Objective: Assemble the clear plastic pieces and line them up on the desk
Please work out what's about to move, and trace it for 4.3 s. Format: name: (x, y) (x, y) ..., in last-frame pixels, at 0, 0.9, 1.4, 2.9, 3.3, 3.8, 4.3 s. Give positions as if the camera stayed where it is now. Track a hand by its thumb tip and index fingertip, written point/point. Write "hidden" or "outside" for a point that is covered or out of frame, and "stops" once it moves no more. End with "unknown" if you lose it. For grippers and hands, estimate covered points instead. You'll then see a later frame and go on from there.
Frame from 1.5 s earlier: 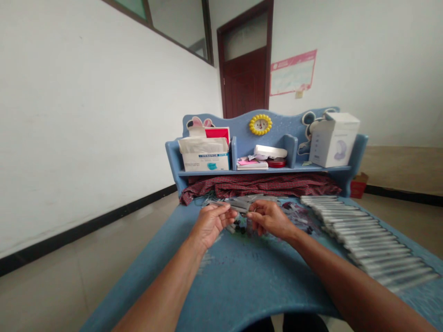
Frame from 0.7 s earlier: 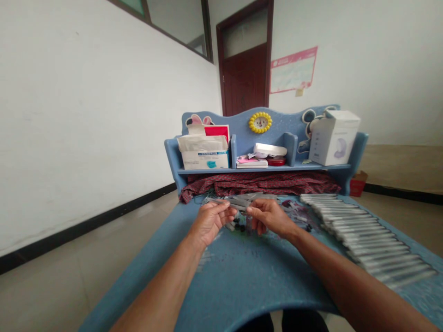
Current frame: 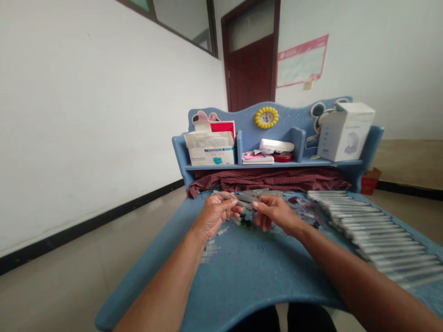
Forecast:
clear plastic pen barrel: (235, 201) (254, 207) (256, 209) (251, 222) (251, 214) (238, 210) (239, 211)
clear pen cap: hidden hidden hidden (229, 221) (230, 212) (224, 202) (226, 202)
left hand: (238, 202)/(236, 199) (224, 214)/(223, 217) (222, 218)/(223, 220) (226, 228)/(227, 228) (230, 214)/(232, 214) (226, 202)/(224, 205) (229, 203)/(224, 207)
right hand: (252, 206)/(254, 213) (261, 206)/(264, 211) (260, 210)/(262, 215) (265, 222)/(266, 225) (263, 218)/(266, 221) (251, 217)/(255, 225) (250, 218)/(257, 227)

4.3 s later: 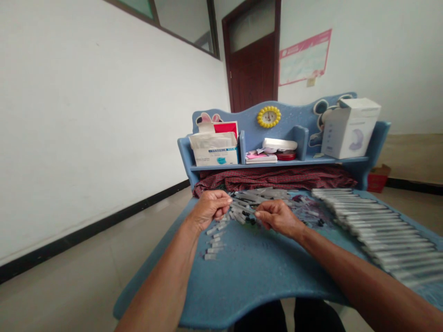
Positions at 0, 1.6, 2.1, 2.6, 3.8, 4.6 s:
clear plastic pen barrel: hidden hidden hidden hidden (236, 212) (223, 192)
right hand: (255, 215)/(262, 224) (396, 228)/(393, 230) unknown

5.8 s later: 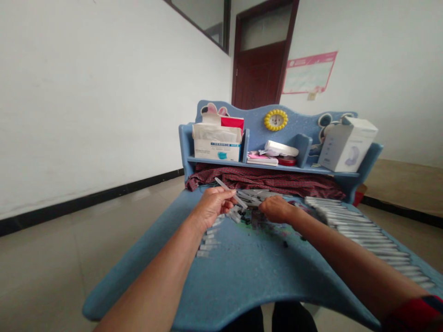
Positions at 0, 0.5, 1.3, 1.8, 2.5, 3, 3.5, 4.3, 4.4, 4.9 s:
clear plastic pen barrel: (230, 192) (229, 192) (231, 193) (220, 185) (183, 169) (188, 163) (213, 175) (236, 188) stops
thin pen refill: hidden hidden (252, 205) (238, 186) (191, 157) hidden hidden hidden hidden hidden
small black pen plug: hidden hidden hidden hidden hidden (283, 245) (276, 226) (262, 192) (260, 192) (255, 192)
left hand: (237, 192)/(235, 197) (236, 193)/(234, 196) (238, 194)/(236, 197) (228, 185)/(227, 185) (183, 172)/(184, 169) (185, 168)/(186, 165) (215, 175)/(216, 175) (238, 188)/(238, 189) stops
right hand: (267, 212)/(264, 213) (268, 214)/(266, 215) (260, 207)/(260, 208) (249, 187)/(249, 190) (195, 179)/(199, 182) (283, 236)/(279, 237) (291, 243)/(289, 248) (266, 194)/(263, 191) (263, 195)/(261, 191) (259, 195)/(258, 192)

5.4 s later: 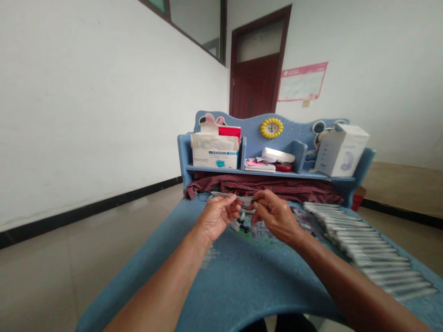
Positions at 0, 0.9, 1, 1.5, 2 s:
small black pen plug: (253, 200) (254, 209) stops
right hand: (255, 207)/(254, 202) (255, 207)/(257, 219) (255, 207)/(258, 221) stops

